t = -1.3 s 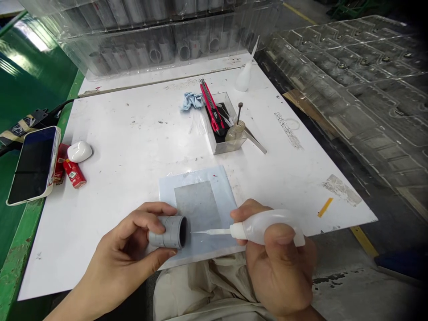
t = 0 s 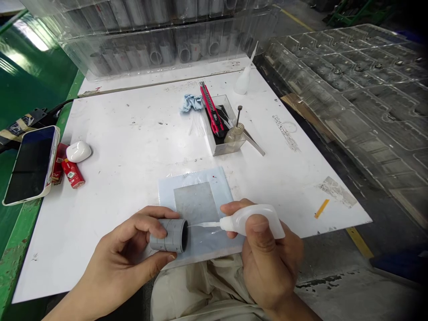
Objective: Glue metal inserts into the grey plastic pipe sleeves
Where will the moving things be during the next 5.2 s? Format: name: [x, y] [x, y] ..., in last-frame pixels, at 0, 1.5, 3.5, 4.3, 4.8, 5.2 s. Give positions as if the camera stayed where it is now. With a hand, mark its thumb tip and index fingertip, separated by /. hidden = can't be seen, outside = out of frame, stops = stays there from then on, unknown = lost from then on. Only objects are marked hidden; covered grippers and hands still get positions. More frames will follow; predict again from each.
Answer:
white glue bottle with long nozzle: [254, 221] [269, 112] [257, 114] stops
grey plastic sleeve with red mark: [169, 235] hidden [180, 215] [184, 217] stops
round metal insert: hidden hidden [256, 196] [214, 215] [207, 216] [206, 218]
right hand: [249, 216]/[226, 213] [251, 124]/[260, 106] [263, 204]/[256, 194] [223, 222]/[218, 212] [217, 225]/[209, 212] [216, 225]/[209, 212]

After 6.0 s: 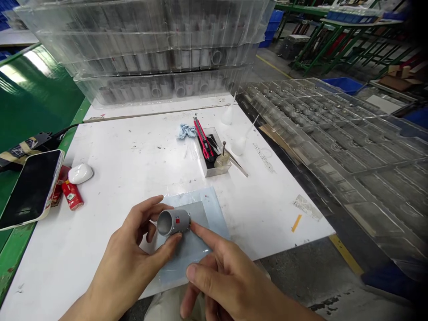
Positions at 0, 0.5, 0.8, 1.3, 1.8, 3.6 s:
grey plastic sleeve with red mark: [174, 222] [177, 232] [175, 237] [177, 235] [176, 234] [183, 250]
round metal insert: [187, 218] [177, 235] [175, 239] [176, 237] [175, 236] hidden
thin metal rod tool: [224, 149] [224, 149] [224, 149] [248, 136] [182, 223] [225, 254]
left hand: [174, 228]/[160, 199] [175, 241]/[175, 217] [171, 245]/[174, 222] [173, 249]/[176, 222] [173, 248]/[175, 220] [170, 260]/[187, 234]
right hand: [185, 267]/[189, 224] [197, 267]/[185, 243] [223, 150]/[225, 142] [246, 137]/[243, 131] [186, 222]/[172, 222] [220, 246]/[212, 249]

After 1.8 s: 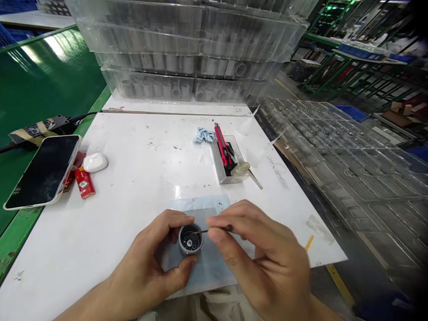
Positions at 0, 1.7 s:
grey plastic sleeve with red mark: [191, 240] [199, 258]
thin metal rod tool: [213, 230] [266, 270]
left hand: [185, 254]/[192, 224] [181, 266]/[207, 241]
right hand: [215, 229]/[206, 229] [257, 262]/[255, 264]

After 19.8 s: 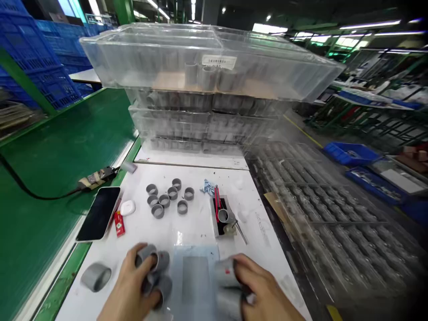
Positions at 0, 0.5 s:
bunch of grey plastic sleeves: [154, 273] [160, 230]
bunch of grey plastic sleeves: [229, 287] [179, 231]
left hand: [152, 285]/[160, 263] [157, 243]/[166, 223]
right hand: [240, 303]/[218, 290] [181, 231]/[173, 223]

